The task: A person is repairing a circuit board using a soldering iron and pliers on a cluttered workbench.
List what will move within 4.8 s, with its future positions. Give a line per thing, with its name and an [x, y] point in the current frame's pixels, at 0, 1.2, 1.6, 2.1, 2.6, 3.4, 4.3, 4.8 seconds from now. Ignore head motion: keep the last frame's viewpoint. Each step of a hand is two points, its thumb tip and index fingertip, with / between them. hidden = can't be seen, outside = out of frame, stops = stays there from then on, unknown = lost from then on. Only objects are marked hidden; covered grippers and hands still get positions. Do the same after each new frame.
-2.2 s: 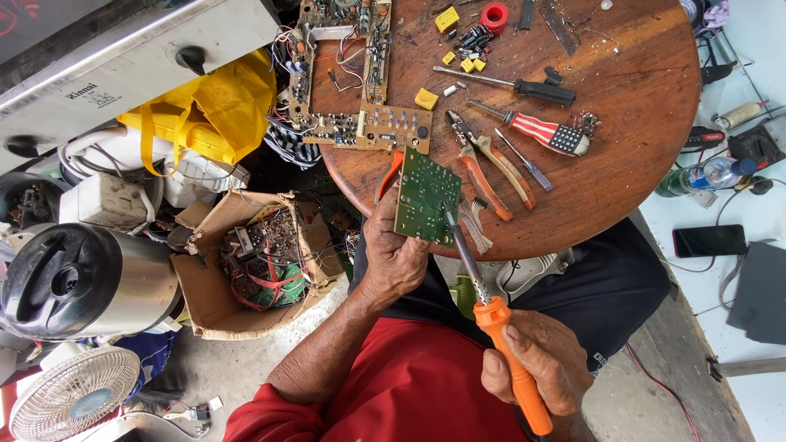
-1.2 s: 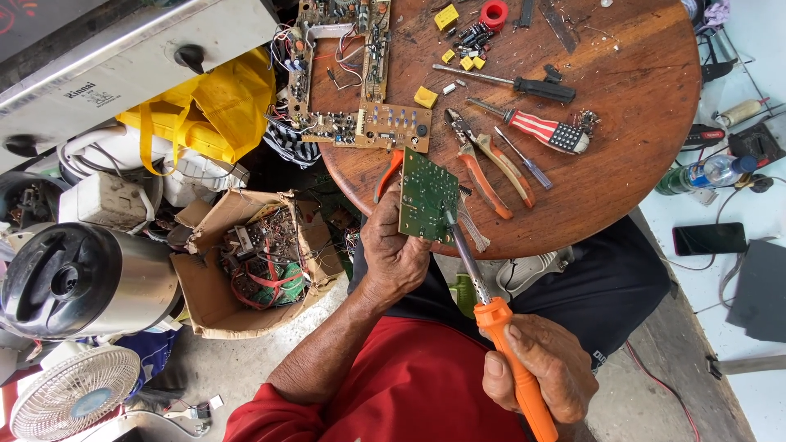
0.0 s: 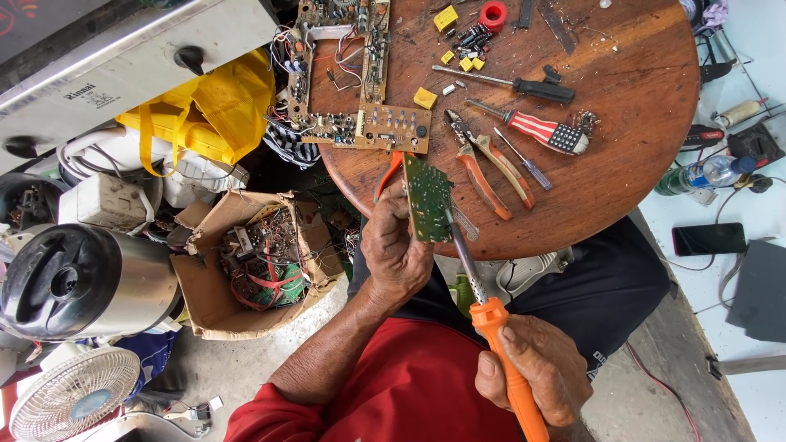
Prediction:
green circuit board with ribbon cables: [429, 200] [417, 199] [419, 202] [422, 201] [413, 201] stops
orange-handled soldering iron: [491, 320] [505, 317] [514, 311] [525, 301] [518, 304] [511, 316] stops
left hand: [425, 221]/[426, 211] [429, 213]/[431, 228] [429, 222]/[435, 225] [425, 221]/[432, 207] [426, 227]/[432, 207] [422, 220]/[419, 243] [420, 222]/[418, 242] [424, 218]/[429, 224]
right hand: [488, 354]/[505, 333] [514, 354]/[526, 324] [528, 343]/[531, 314] [549, 339]/[553, 309] [539, 339]/[545, 311] [529, 351]/[538, 319] [519, 350]/[530, 324] [528, 352]/[536, 327]

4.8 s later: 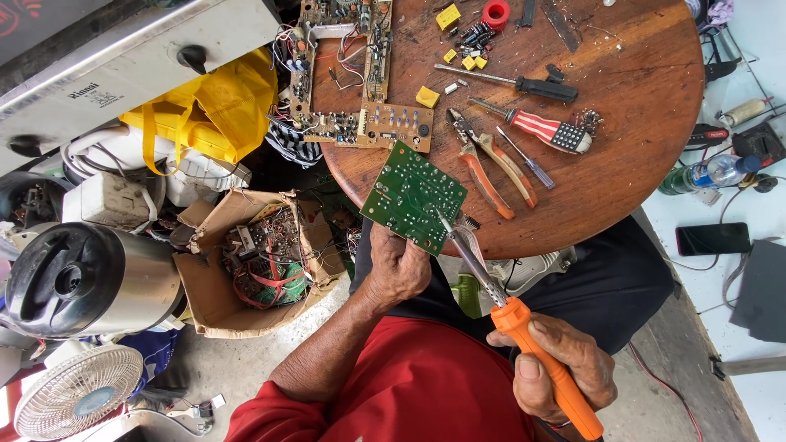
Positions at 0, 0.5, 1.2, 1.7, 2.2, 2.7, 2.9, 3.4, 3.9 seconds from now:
left hand: [426, 218]/[431, 224] [428, 203]/[438, 192] [429, 206]/[439, 188] [429, 214]/[439, 194] [425, 217]/[436, 195] [427, 217]/[432, 181] [427, 217]/[429, 181] [424, 218]/[421, 181] [427, 221]/[429, 182]

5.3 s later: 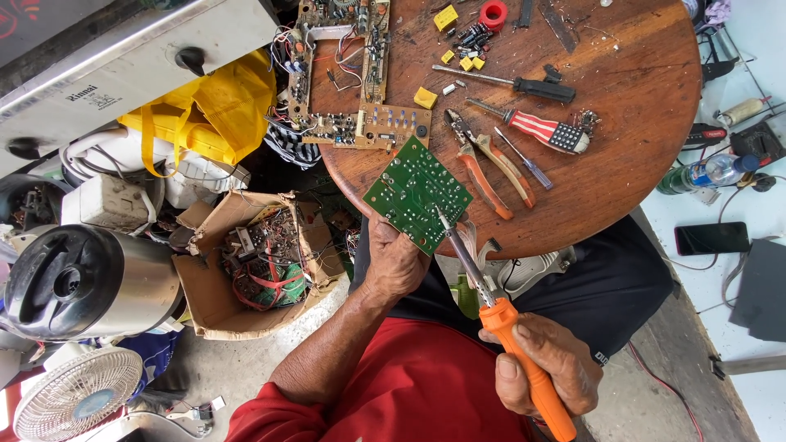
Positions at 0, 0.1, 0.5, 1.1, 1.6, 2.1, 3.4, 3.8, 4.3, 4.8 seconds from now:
green circuit board with ribbon cables: [418, 196] [418, 195] [419, 196] [418, 193] [418, 191] [426, 197] [497, 187] [483, 202] [474, 211] [459, 203]
orange-handled soldering iron: [501, 319] [496, 322] [488, 322] [491, 317] [489, 316] [542, 263] [524, 170] [538, 183] [544, 200] [527, 198]
left hand: [430, 220]/[427, 185] [430, 220]/[427, 186] [428, 219]/[429, 195] [428, 215]/[432, 214] [429, 214]/[406, 245] [435, 220]/[455, 220] [489, 216]/[482, 199] [491, 227]/[482, 219] [465, 257]/[476, 230] [469, 228]/[481, 210]
right hand: [494, 346]/[517, 353] [500, 361]/[553, 347] [488, 356]/[503, 335] [490, 352]/[506, 331] [489, 350]/[503, 329] [513, 311]/[536, 283] [499, 243]/[534, 184] [485, 272]/[542, 205] [473, 273]/[540, 221] [458, 260]/[521, 215]

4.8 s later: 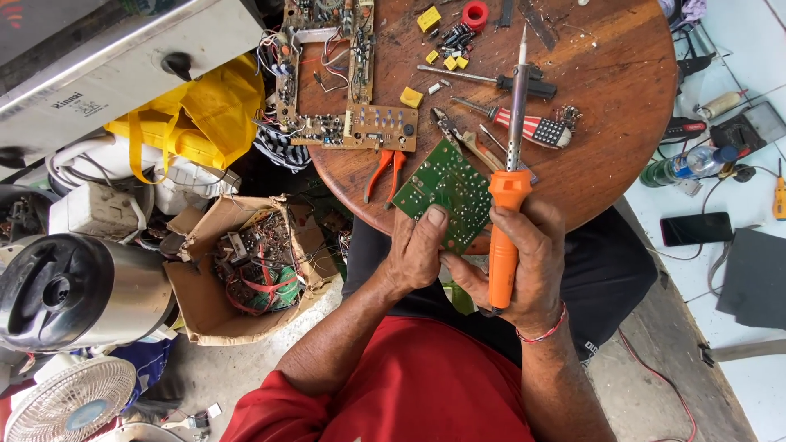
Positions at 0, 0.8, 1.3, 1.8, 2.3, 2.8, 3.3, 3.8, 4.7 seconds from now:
green circuit board with ribbon cables: [445, 198] [419, 191] [418, 190] [419, 191] [415, 191] [413, 193] [411, 193] [407, 194] [404, 194]
orange-handled soldering iron: [510, 190] [493, 312] [484, 308] [482, 308] [481, 308] [479, 309] [480, 308] [475, 308] [471, 306]
left hand: [454, 222]/[466, 204] [393, 193]/[412, 154] [392, 196]/[393, 160] [390, 193]/[388, 167] [388, 196]/[332, 179] [388, 204]/[341, 191] [397, 217]/[377, 198] [392, 216]/[373, 182] [395, 222]/[386, 186]
right hand: [445, 253]/[503, 207] [498, 354]/[516, 332] [488, 348]/[497, 325] [484, 347]/[494, 322] [482, 349]/[491, 324] [481, 349]/[491, 323] [486, 347]/[498, 323] [480, 349]/[492, 324] [474, 346]/[486, 321]

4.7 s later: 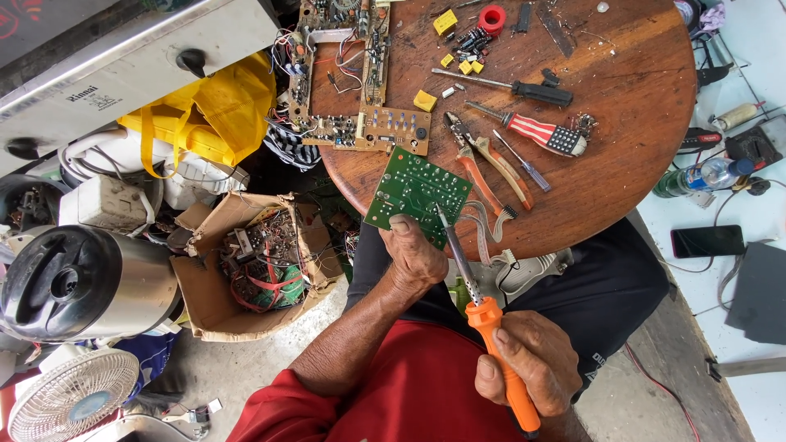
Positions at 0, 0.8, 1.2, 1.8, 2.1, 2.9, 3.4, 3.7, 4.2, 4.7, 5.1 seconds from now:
green circuit board with ribbon cables: [418, 200] [418, 199] [417, 198] [419, 182] [454, 166] [498, 178] [493, 177] [490, 188] [481, 193] [475, 198] [461, 191]
orange-handled soldering iron: [485, 317] [483, 316] [481, 313] [482, 302] [524, 192] [525, 161] [544, 159] [540, 173] [532, 181] [527, 188] [553, 214]
left hand: [407, 228]/[400, 191] [401, 221]/[388, 184] [400, 221]/[391, 184] [409, 206]/[408, 193] [455, 152]/[451, 161] [494, 198]/[495, 196] [495, 205]/[495, 211] [495, 213]/[498, 216] [496, 223]/[489, 220] [492, 216]/[489, 226] [426, 212]/[427, 220]
right hand: [487, 358]/[500, 333] [482, 356]/[495, 332] [481, 351]/[493, 329] [483, 336]/[492, 315] [487, 236]/[512, 204] [525, 206]/[537, 175] [499, 226]/[544, 179] [480, 240]/[537, 192] [470, 241]/[527, 199] [465, 246]/[517, 205] [490, 289]/[538, 240]

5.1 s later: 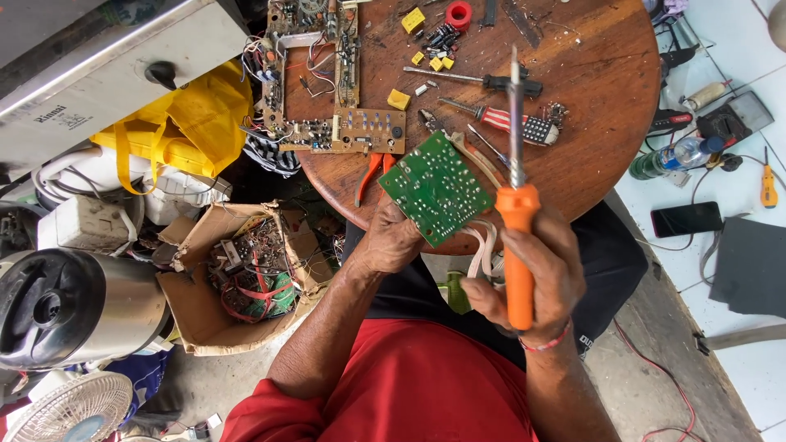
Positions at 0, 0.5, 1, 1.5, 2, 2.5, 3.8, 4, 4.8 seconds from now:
green circuit board with ribbon cables: [436, 189] [412, 178] [410, 179] [402, 177] [413, 168] [420, 170] [406, 200] [406, 207] [407, 208]
orange-handled soldering iron: [517, 206] [493, 294] [483, 291] [482, 294] [492, 282] [494, 272] [488, 301] [479, 300] [477, 304]
left hand: [404, 212]/[406, 220] [375, 214]/[381, 222] [371, 217]/[378, 226] [409, 195]/[421, 211] [412, 196]/[424, 183] [421, 196]/[415, 182] [414, 207]/[397, 193] [425, 211]/[397, 183] [422, 211]/[396, 186]
right hand: [463, 284]/[505, 233] [497, 338]/[511, 312] [488, 333]/[500, 308] [487, 336]/[497, 311] [498, 329]/[516, 305] [500, 315]/[512, 289] [496, 343]/[519, 321] [487, 343]/[523, 327] [483, 344]/[495, 318]

